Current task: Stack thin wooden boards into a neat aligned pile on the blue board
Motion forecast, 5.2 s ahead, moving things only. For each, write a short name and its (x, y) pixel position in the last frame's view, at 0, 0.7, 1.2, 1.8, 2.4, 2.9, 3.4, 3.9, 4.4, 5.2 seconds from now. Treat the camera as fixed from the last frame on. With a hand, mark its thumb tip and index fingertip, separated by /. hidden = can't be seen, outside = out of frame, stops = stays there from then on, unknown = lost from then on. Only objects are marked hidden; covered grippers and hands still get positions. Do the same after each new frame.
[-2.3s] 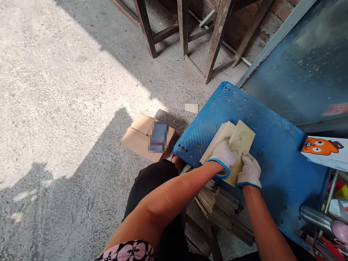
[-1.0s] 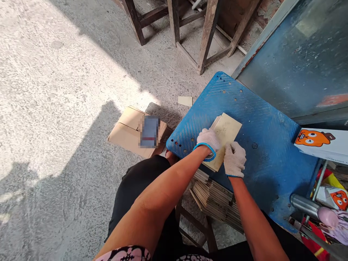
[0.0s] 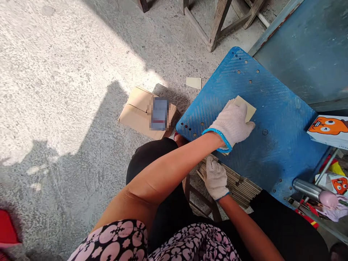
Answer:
thin pale wooden board: hidden hidden hidden (221, 160) (238, 130) (230, 125) (227, 124) (226, 124) (227, 125) (231, 124)
left hand: (252, 123)/(244, 115) (253, 126)/(245, 119) (253, 127)/(244, 120) (249, 135)/(241, 133) (236, 120)/(234, 126) (233, 113)/(229, 117) (228, 114)/(224, 118) (227, 118)/(221, 119) (226, 121)/(219, 117) (223, 154)/(214, 153)
right hand: (206, 170)/(205, 157) (202, 172)/(208, 159) (200, 169)/(199, 165) (245, 160)/(241, 156) (299, 140)/(286, 141) (280, 141)/(269, 142) (276, 143)/(266, 144) (271, 143)/(264, 144) (267, 143)/(261, 144) (265, 144)/(258, 145)

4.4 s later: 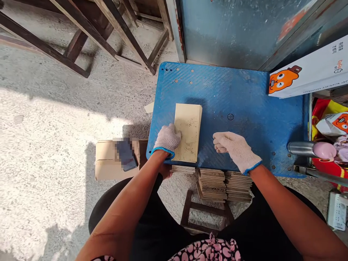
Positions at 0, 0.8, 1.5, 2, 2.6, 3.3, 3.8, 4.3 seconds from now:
thin pale wooden board: hidden hidden hidden hidden hidden (182, 192) (181, 183) (191, 160)
left hand: (179, 132)/(174, 131) (190, 165)/(182, 168) (182, 193)/(182, 178) (184, 189)/(186, 170) (182, 185)/(183, 179) (170, 199)/(170, 202) unknown
right hand: (214, 137)/(214, 139) (215, 139)/(214, 140) (221, 143)/(218, 146) (222, 147)/(220, 150) (228, 153)/(226, 160) (213, 163)/(211, 162) (193, 181)/(192, 179) (203, 152)/(206, 156)

